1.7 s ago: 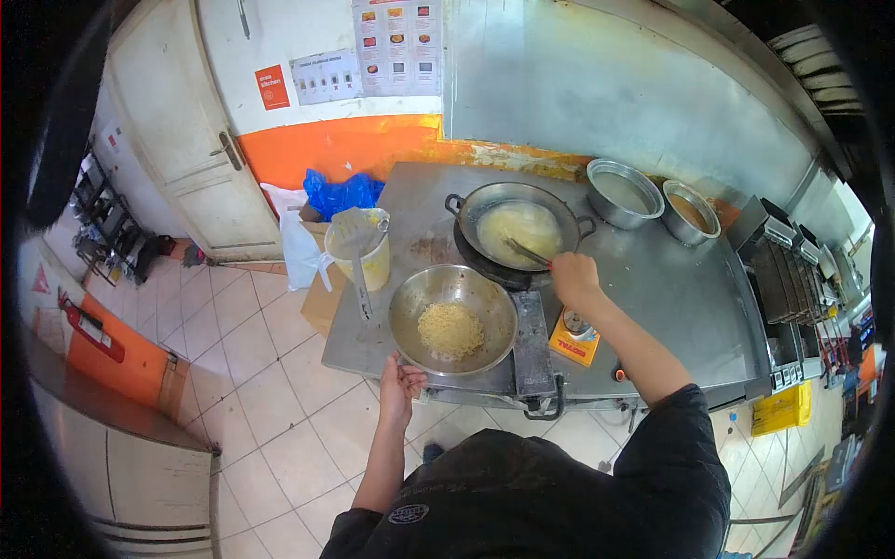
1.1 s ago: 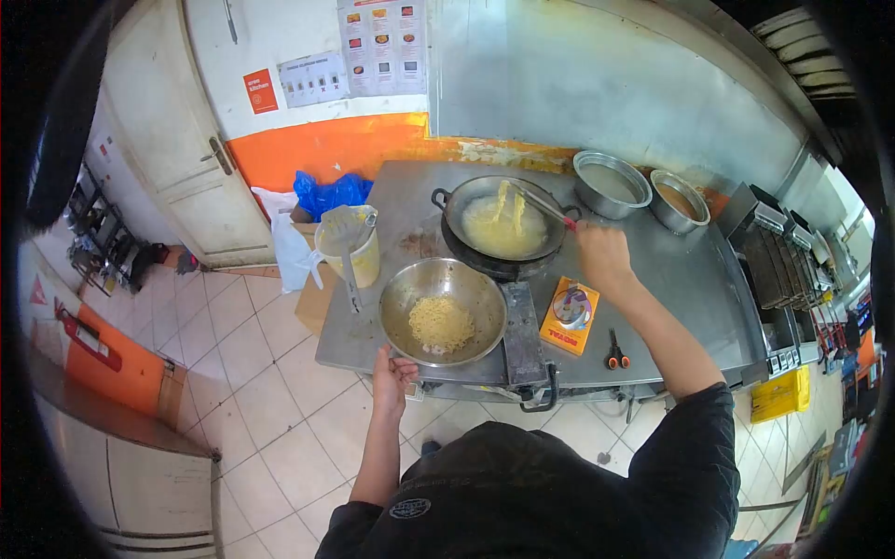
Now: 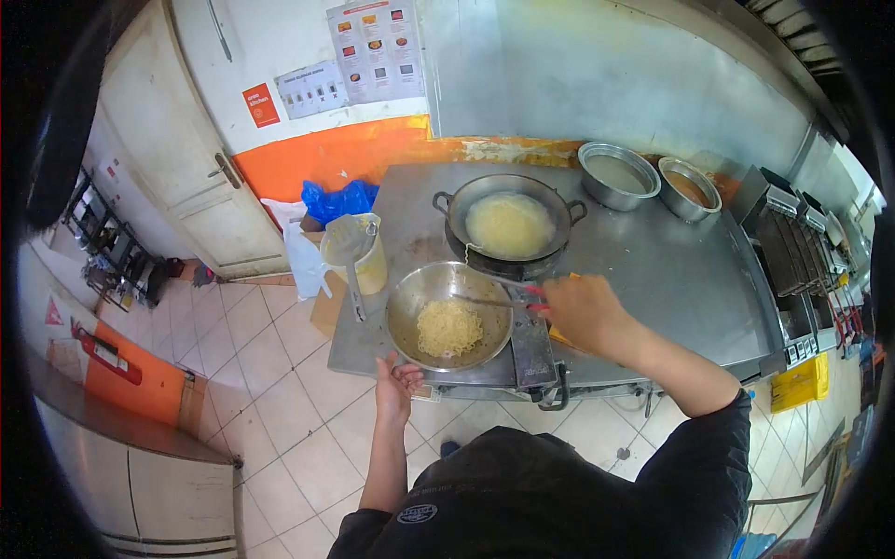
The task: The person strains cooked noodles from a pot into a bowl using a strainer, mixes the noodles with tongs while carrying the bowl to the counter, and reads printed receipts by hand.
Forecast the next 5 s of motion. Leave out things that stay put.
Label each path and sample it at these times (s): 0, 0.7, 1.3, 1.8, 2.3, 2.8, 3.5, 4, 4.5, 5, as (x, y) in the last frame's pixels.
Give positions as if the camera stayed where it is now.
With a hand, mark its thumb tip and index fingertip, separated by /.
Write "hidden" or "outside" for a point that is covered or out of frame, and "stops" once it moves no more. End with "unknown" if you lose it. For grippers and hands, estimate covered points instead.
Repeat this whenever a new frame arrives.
metal tongs with red handles: (503, 298) (528, 234) (519, 253) (535, 226) (559, 164) (554, 158) (495, 314) (487, 337) (515, 353) (523, 347)
cooked yellow noodles: (509, 226) (509, 226) (509, 226) (499, 228) (506, 196) (509, 224) stops
left hand: (376, 357)/(395, 351) (378, 358)/(400, 352) (385, 356)/(403, 351) (384, 355)/(402, 351) (384, 359)/(398, 357) (348, 366)/(359, 361) (388, 353)/(396, 354) (417, 369)/(421, 373) (403, 407)/(407, 412) (394, 476)/(397, 480)
right hand: (546, 313)/(555, 303) (545, 244)/(569, 261) (546, 262)/(559, 264) (573, 249)/(585, 254) (599, 193)/(612, 203) (611, 202)/(619, 203) (506, 335)/(521, 337) (505, 371)/(516, 371) (531, 389)/(545, 392) (549, 381)/(563, 385)

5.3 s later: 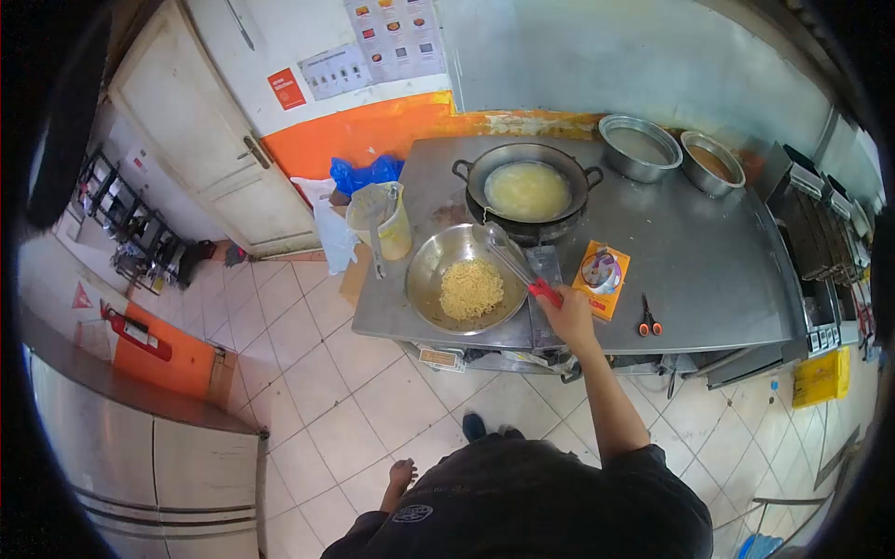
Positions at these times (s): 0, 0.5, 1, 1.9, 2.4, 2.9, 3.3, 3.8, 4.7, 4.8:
metal tongs with red handles: (523, 270) (502, 281) (453, 264) (505, 416) (297, 406) (211, 353) (174, 345) (155, 286) (126, 299) (124, 298)
left hand: (413, 460)/(413, 462) (388, 475)/(391, 479) (320, 455)/(322, 459) (413, 451)/(413, 457) (313, 437)/(334, 433) (216, 359)/(224, 360) (181, 343)/(185, 344) (158, 288)/(161, 291) (129, 297)/(131, 298) (127, 297)/(129, 298)
right hand: (539, 297)/(553, 301) (516, 309)/(530, 312) (458, 302)/(471, 311) (508, 448)/(524, 446) (319, 428)/(333, 411) (245, 342)/(253, 339) (218, 272)/(222, 269) (226, 253)/(230, 253) (172, 258)/(176, 257) (169, 261)/(172, 261)

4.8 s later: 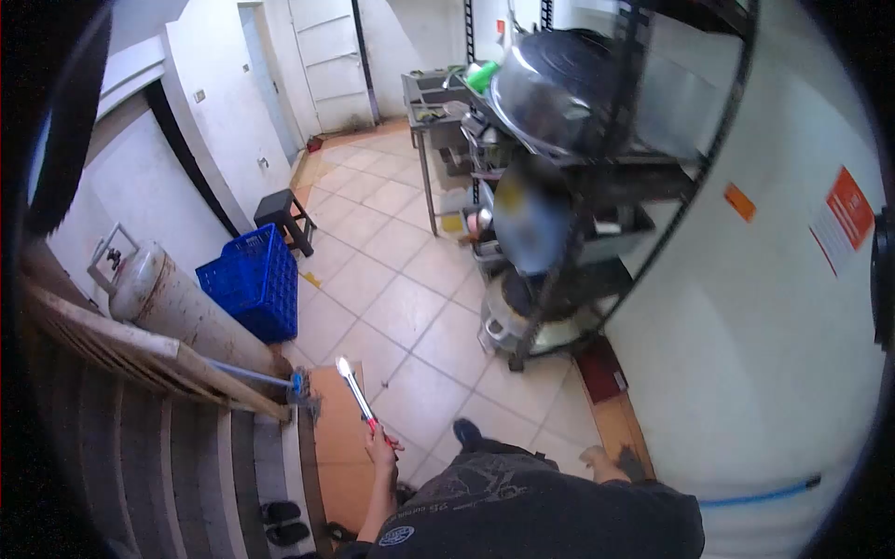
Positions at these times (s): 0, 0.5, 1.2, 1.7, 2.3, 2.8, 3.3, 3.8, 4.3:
metal tongs with red handles: (361, 400) (338, 269) (368, 178) (385, 161) (388, 156) (376, 157) (390, 161) (389, 156) (363, 175)
left hand: (377, 426)/(383, 431) (341, 279)/(346, 288) (366, 182)/(370, 190) (383, 162)/(386, 167) (388, 158)/(391, 163) (378, 157)/(383, 164) (393, 162)/(396, 172) (392, 158)/(394, 162) (367, 177)/(371, 180)
right hand: (583, 461)/(585, 460) (419, 257)/(424, 259) (464, 149)/(466, 147) (431, 180)/(434, 184) (435, 98)/(438, 98) (448, 34)/(445, 25) (443, 52)/(445, 50) (488, 54)/(496, 55) (518, 74)/(522, 78)

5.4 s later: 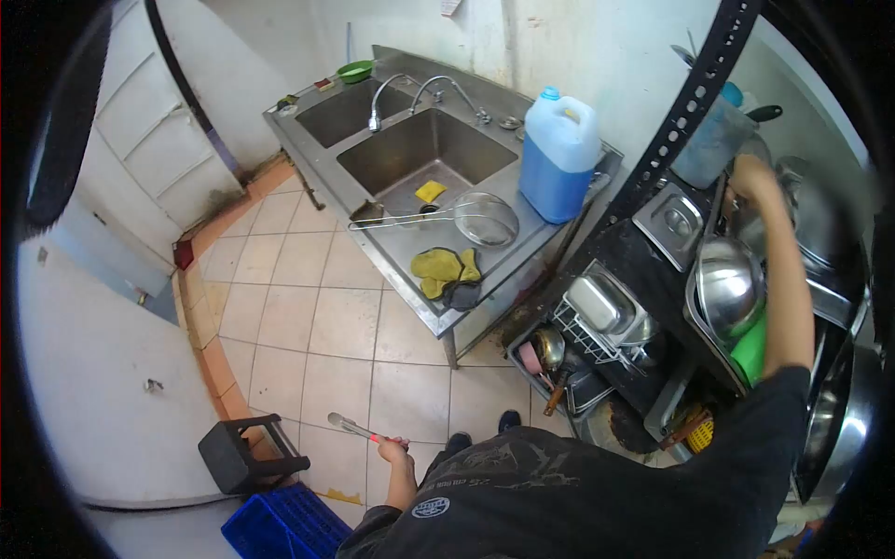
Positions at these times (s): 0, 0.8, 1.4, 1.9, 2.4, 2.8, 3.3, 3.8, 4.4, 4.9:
metal tongs with red handles: (361, 430) (272, 331) (309, 319) (439, 427) (644, 552) outside (768, 523) hidden hidden hidden
long-handled wire mesh strainer: (467, 217) (468, 220) (452, 232) (628, 545) hidden hidden hidden hidden hidden hidden
left hand: (372, 434)/(388, 437) (282, 350)/(289, 358) (313, 343)/(317, 351) (433, 447)/(425, 448) (625, 557)/(620, 553) outside (761, 530)/(758, 528) unknown
right hand: (739, 185)/(745, 186) (411, 213)/(422, 222) (432, 264)/(414, 272) outside unknown

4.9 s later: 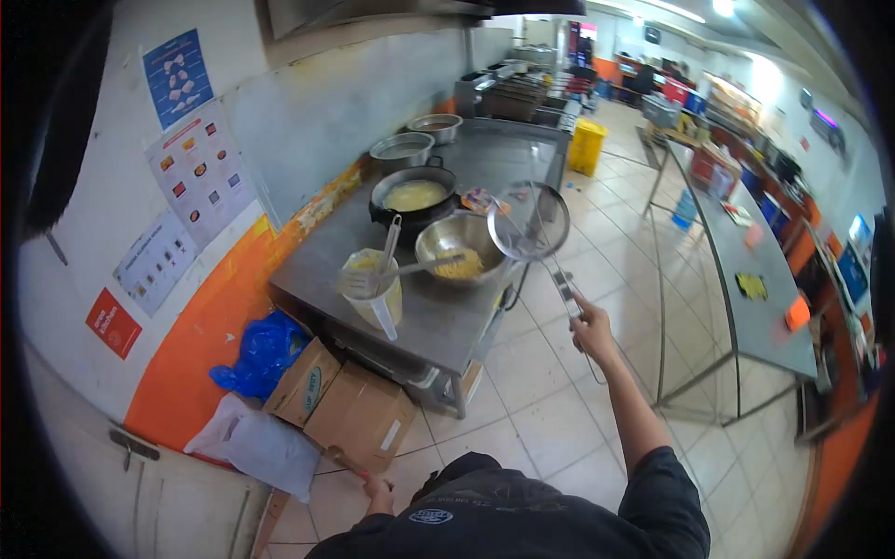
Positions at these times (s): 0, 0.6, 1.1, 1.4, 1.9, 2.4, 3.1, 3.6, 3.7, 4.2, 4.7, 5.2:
metal tongs with red handles: (351, 465) (401, 459) (519, 479) (512, 461) (514, 472) (505, 465) (504, 464) (508, 467) (506, 470) (496, 472) (497, 485) (514, 490)
long-handled wire mesh strainer: (537, 238) (437, 140) (434, 141) (429, 143) (437, 170) (435, 178) (439, 155) (435, 184) (436, 185) (426, 116) (437, 130) (447, 150)
cooked yellow noodles: (414, 196) (414, 196) (414, 196) (414, 196) (414, 196) (412, 195) (422, 173) (410, 201) (410, 201) (393, 125) (404, 137) (409, 163)
left hand: (364, 468)/(376, 476) (405, 458)/(417, 451) (514, 468)/(518, 460) (510, 453)/(516, 445) (513, 461)/(518, 455) (505, 458)/(511, 447) (505, 456)/(513, 447) (509, 461)/(516, 450) (508, 463)/(515, 453) (498, 466)/(507, 453) (500, 478)/(510, 467) (517, 482)/(525, 471)
right hand: (574, 321)/(574, 294) (484, 166)/(476, 157) (491, 158)/(477, 149) (479, 151)/(462, 143) (477, 170)/(460, 165) (480, 173)/(466, 173) (481, 154)/(468, 152) (477, 180)/(464, 181) (478, 181)/(464, 182) (478, 130)/(464, 125) (481, 151)/(478, 153) (495, 171)/(496, 175)

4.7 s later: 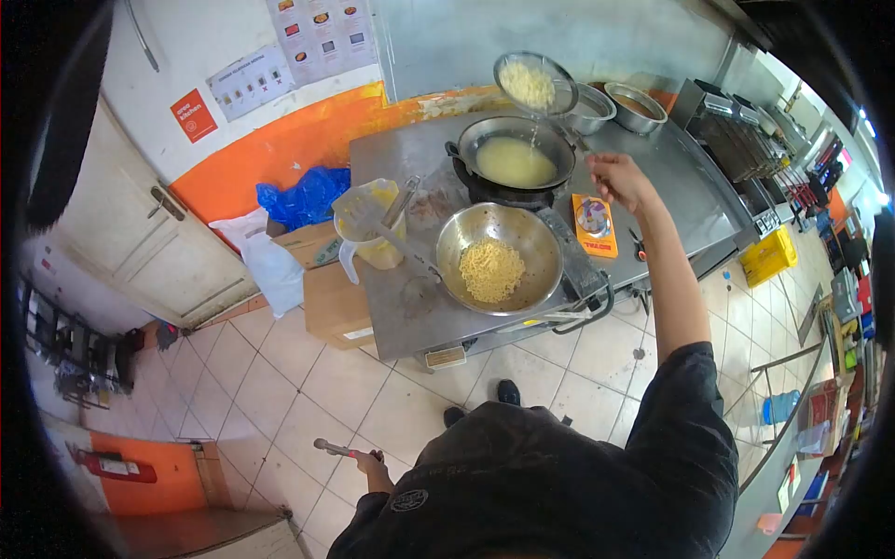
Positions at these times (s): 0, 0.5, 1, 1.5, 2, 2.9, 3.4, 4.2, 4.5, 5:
metal tongs with red handles: (341, 450) (345, 466) (361, 467) (352, 467) (334, 458) (341, 456) (351, 470) (360, 472) (360, 467) (352, 449)
long-handled wire mesh strainer: (548, 98) (541, 134) (535, 247) (561, 181) (559, 137) (540, 105) (542, 136) (531, 264) (524, 274) (540, 235)
cooked yellow noodles: (527, 84) (515, 119) (492, 274) stops
left hand: (348, 449)/(367, 451) (352, 464)/(372, 465) (368, 469)/(386, 471) (357, 466)/(377, 467) (341, 457)/(360, 459) (350, 454)/(369, 458) (359, 467)/(377, 470) (369, 473)/(385, 475) (367, 468)/(384, 470) (359, 449)/(378, 454)
right hand: (592, 168)/(588, 168) (591, 208)/(589, 213) (607, 322)/(601, 303) (615, 250)/(607, 248) (599, 183)/(593, 165) (589, 166)/(585, 147) (607, 220)/(601, 203) (599, 334)/(594, 311) (596, 338)/(590, 316) (595, 331)/(588, 318)

